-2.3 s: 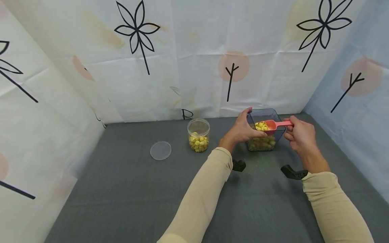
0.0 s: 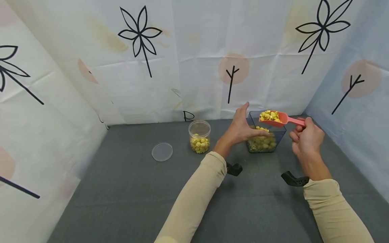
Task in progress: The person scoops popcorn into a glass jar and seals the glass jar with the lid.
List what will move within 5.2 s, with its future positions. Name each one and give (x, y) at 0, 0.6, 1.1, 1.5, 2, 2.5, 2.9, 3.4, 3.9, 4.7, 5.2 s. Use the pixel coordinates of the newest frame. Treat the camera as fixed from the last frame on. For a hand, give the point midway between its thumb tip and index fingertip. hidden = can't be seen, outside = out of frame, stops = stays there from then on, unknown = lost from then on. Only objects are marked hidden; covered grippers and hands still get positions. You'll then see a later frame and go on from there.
pink plastic scoop: (282, 119) (278, 117) (263, 115) (250, 115) (234, 117) (224, 119) (219, 121) (217, 122) (212, 120) (212, 119) (219, 114)
left hand: (259, 116) (244, 111) (217, 112) (206, 118) (202, 121) stops
right hand: (302, 119) (298, 114) (283, 111) (268, 110) (252, 111) (240, 113) (235, 116) (233, 114) (228, 109) (228, 110) (237, 107)

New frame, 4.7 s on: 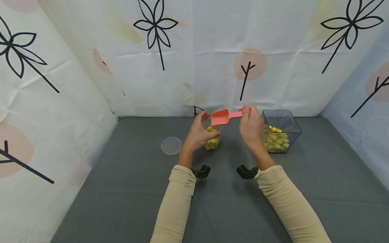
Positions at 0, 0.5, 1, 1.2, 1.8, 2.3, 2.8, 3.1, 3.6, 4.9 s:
pink plastic scoop: (226, 116) (233, 112) (249, 106) (256, 104) (282, 102) (290, 108) (286, 116) (285, 119) (283, 121) (278, 127)
left hand: (213, 121) (214, 121) (220, 113) (228, 110) (257, 111) (274, 111) (275, 118) stops
right hand: (243, 107) (253, 105) (269, 98) (276, 95) (301, 92) (309, 94) (296, 101) (294, 105) (290, 109) (283, 118)

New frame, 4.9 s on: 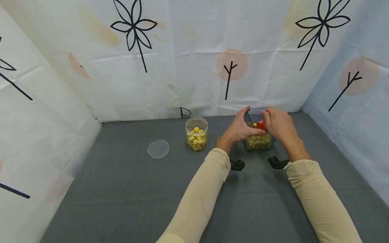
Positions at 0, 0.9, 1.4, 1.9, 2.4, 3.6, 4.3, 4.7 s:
pink plastic scoop: (261, 125) (262, 125) (262, 124) (265, 124) (268, 124) (270, 124) (274, 123) (278, 121)
right hand: (266, 116) (267, 112) (266, 112) (273, 111) (277, 112) (280, 113) (291, 114) (296, 115)

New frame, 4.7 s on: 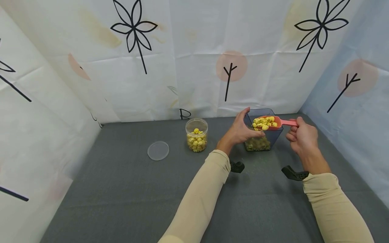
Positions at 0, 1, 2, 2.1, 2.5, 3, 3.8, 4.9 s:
pink plastic scoop: (277, 122) (282, 119) (283, 116) (283, 115) (279, 113) (269, 112) (243, 113) (221, 117)
right hand: (296, 117) (304, 116) (305, 113) (304, 113) (298, 111) (288, 109) (261, 109) (238, 111)

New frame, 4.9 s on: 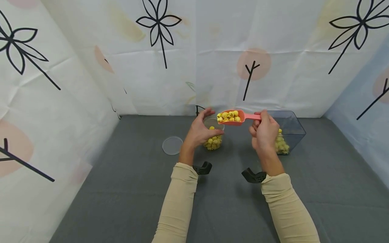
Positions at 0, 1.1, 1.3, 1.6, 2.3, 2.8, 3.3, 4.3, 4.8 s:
pink plastic scoop: (241, 117) (235, 119) (234, 119) (233, 119) (232, 119) (241, 114) (263, 108) (300, 108) (297, 117)
left hand: (217, 119) (216, 121) (216, 121) (217, 121) (217, 121) (216, 116) (226, 105) (277, 114) (283, 118)
right hand: (259, 111) (252, 112) (251, 112) (248, 112) (247, 112) (260, 107) (284, 101) (324, 98) (313, 104)

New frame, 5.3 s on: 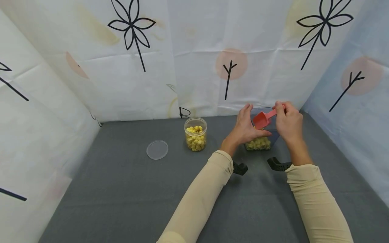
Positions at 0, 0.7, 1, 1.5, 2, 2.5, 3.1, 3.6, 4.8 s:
pink plastic scoop: (264, 118) (262, 122) (261, 123) (259, 125) (260, 124) (262, 124) (264, 123) (267, 124) (275, 122)
right hand: (276, 104) (268, 109) (267, 111) (264, 114) (266, 113) (271, 111) (275, 113) (280, 113) (295, 119)

